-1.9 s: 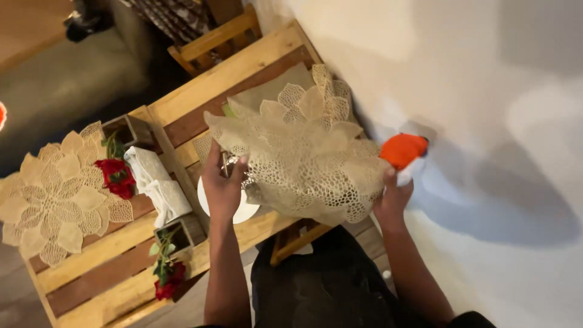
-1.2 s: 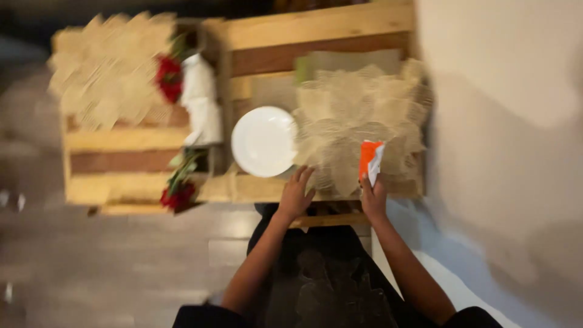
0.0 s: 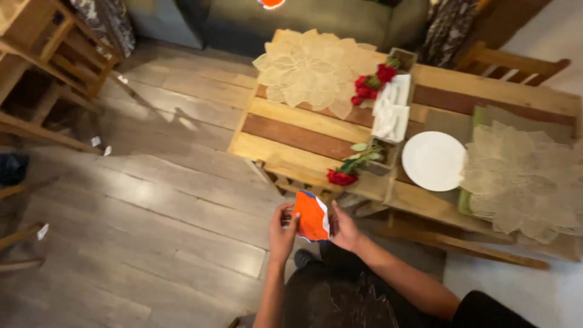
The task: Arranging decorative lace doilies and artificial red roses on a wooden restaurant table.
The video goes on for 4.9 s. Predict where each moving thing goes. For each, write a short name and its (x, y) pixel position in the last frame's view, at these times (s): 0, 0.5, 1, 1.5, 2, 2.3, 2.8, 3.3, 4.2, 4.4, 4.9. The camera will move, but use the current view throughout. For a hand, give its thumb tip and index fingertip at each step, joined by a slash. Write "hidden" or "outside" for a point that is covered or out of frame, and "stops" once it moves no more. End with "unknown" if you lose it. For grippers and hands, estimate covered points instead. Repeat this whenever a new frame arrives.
orange and white round cleaning cloth: (312, 216) (263, 177) (215, 141) (185, 111) (174, 96) (185, 81) (245, 67) (289, 55) (296, 74) (278, 63) (305, 92)
left hand: (300, 215)/(295, 206) (252, 180)/(247, 171) (206, 140)/(203, 133) (167, 100)/(171, 92) (138, 66)/(148, 71) (140, 63)/(150, 67) (202, 94)/(209, 94) (253, 60)/(258, 59) (264, 64)/(278, 62) (291, 50)/(306, 38) (288, 64)/(309, 59)
right hand: (333, 200)/(311, 209) (267, 168)/(253, 172) (222, 136)/(215, 137) (204, 112)/(195, 110) (186, 94)/(181, 92) (193, 80)/(192, 80) (255, 68)/(256, 64) (288, 56)/(298, 51) (289, 68)/(308, 69) (269, 58)/(286, 55) (306, 84)/(317, 91)

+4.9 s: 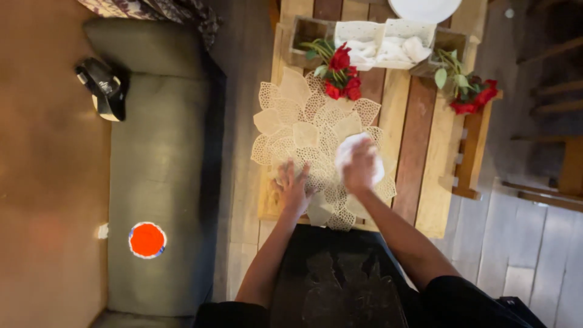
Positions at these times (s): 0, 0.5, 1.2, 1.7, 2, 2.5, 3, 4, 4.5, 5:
orange and white round cleaning cloth: (359, 159) (310, 143) (342, 186) (325, 192) (335, 201) (367, 186) (351, 178) (367, 161) (329, 141) (340, 132)
beige flower-shaped lace doily: (332, 169) (332, 169) (323, 169) (328, 174) (329, 174) (342, 173) (376, 153) (324, 161) (330, 167) (336, 162)
left hand: (317, 191)/(308, 163) (315, 194)/(279, 162) (310, 190)/(274, 161) (301, 180)/(278, 154) (303, 190)/(287, 173) (315, 195)/(302, 182) (330, 230)/(339, 209) (332, 198)/(327, 178) (311, 198)/(298, 180) (295, 183)/(297, 168)
right hand: (343, 161)/(356, 143) (303, 151)/(309, 127) (333, 200)/(333, 178) (317, 202)/(309, 182) (330, 210)/(319, 192) (361, 192)/(358, 175) (357, 166)/(350, 159) (367, 173)/(369, 154) (321, 161)/(318, 137) (330, 150)/(328, 125)

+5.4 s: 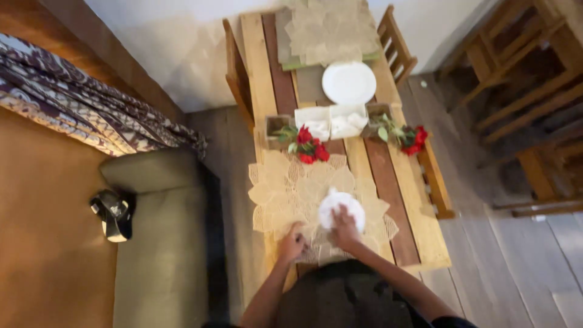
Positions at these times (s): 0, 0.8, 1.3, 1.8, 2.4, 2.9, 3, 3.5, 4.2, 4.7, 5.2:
orange and white round cleaning cloth: (342, 212) (360, 243) (361, 258) (471, 272) (559, 269) outside outside (554, 56) (482, 15) (415, 18) (363, 19)
beige flower-shaped lace doily: (337, 219) (332, 217) (326, 220) (400, 255) (495, 227) (571, 154) outside (517, 84) (442, 65) (397, 23) (340, 31)
left hand: (304, 237)/(304, 223) (341, 272)/(338, 250) (328, 273)/(331, 263) (434, 290)/(440, 282) outside outside outside outside/(581, 42) (472, 36)/(464, 33) outside outside
right hand: (331, 233)/(333, 208) (356, 259)/(351, 238) (366, 271)/(358, 259) (477, 287)/(476, 275) (552, 283)/(562, 268) outside outside (557, 73)/(549, 62) (495, 20)/(487, 10) outside (379, 11)/(369, 16)

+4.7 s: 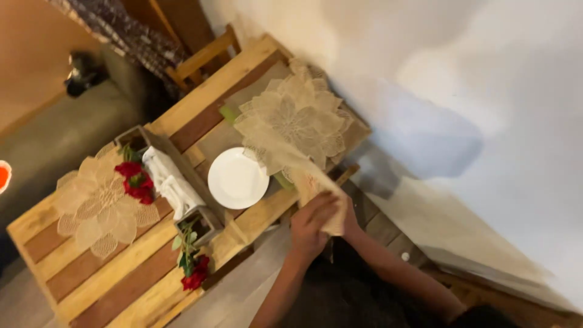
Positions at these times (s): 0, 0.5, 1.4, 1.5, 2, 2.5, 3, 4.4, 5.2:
orange and white round cleaning cloth: (310, 193) (304, 140) (303, 207) (296, 227) outside outside outside outside (128, 259)
beige flower-shaped lace doily: (305, 178) (299, 125) (309, 136) stops
beige flower-shaped lace doily: (105, 200) (105, 200) (105, 200) (105, 200) (105, 200) (105, 200) (105, 200) (105, 200) (110, 228)
left hand: (325, 214)/(330, 201) (333, 161)/(339, 145) (280, 205)/(278, 208) (270, 229)/(270, 229) outside outside outside outside/(68, 327) (136, 291)/(122, 277)
right hand: (333, 197)/(328, 177) (326, 150)/(316, 144) (301, 200)/(290, 195) (291, 216)/(286, 214) (225, 313)/(228, 319) outside outside (117, 323)/(111, 319) (132, 266)/(132, 252)

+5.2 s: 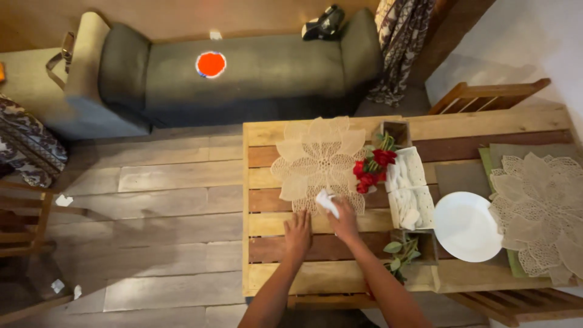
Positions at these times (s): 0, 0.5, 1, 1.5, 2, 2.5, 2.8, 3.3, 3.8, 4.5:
orange and white round cleaning cloth: (327, 202) (302, 244) (300, 271) (316, 251) (314, 218) (282, 207) (280, 226) (284, 193) (294, 186) (265, 204)
beige flower-shaped lace doily: (323, 165) (295, 201) (294, 225) (298, 221) (291, 218) (296, 223) stops
left hand: (308, 230)/(306, 211) (283, 263)/(285, 248) (281, 276)/(282, 266) (286, 267)/(285, 259) (274, 265)/(270, 246) (263, 241)/(259, 230) (261, 228)/(259, 222) (277, 230)/(261, 202) (279, 231)/(261, 201) (254, 221)/(245, 216)
right hand: (329, 210)/(333, 199) (305, 260)/(296, 240) (302, 279)/(294, 260) (316, 257)/(314, 245) (303, 245)/(304, 223) (271, 219)/(274, 199) (271, 239)/(273, 215) (277, 211)/(275, 189) (279, 195)/(283, 175) (265, 223)/(261, 202)

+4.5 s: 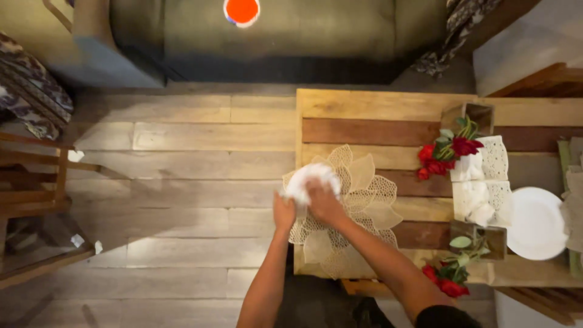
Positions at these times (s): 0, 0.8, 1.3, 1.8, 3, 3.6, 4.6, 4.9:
orange and white round cleaning cloth: (312, 184) (346, 199) (379, 212) (341, 217) (336, 249) (350, 242) (331, 214) (334, 190)
beige flower-shaped lace doily: (342, 210) (341, 211) (345, 212) (342, 216) (341, 221) (331, 199) (351, 215) (354, 213)
left hand: (295, 199)/(284, 193) (291, 209)/(288, 207) (306, 218)/(302, 210) (303, 221)/(309, 223) (311, 233)/(311, 232) (339, 264)/(354, 251) (313, 229)/(295, 202) (322, 229)/(298, 201)
right hand: (311, 204)/(310, 182) (326, 217)/(328, 194) (338, 229)/(345, 205) (328, 229)/(339, 208) (333, 268)/(327, 250) (356, 243)/(348, 237) (327, 238)/(322, 217) (332, 214)/(328, 192)

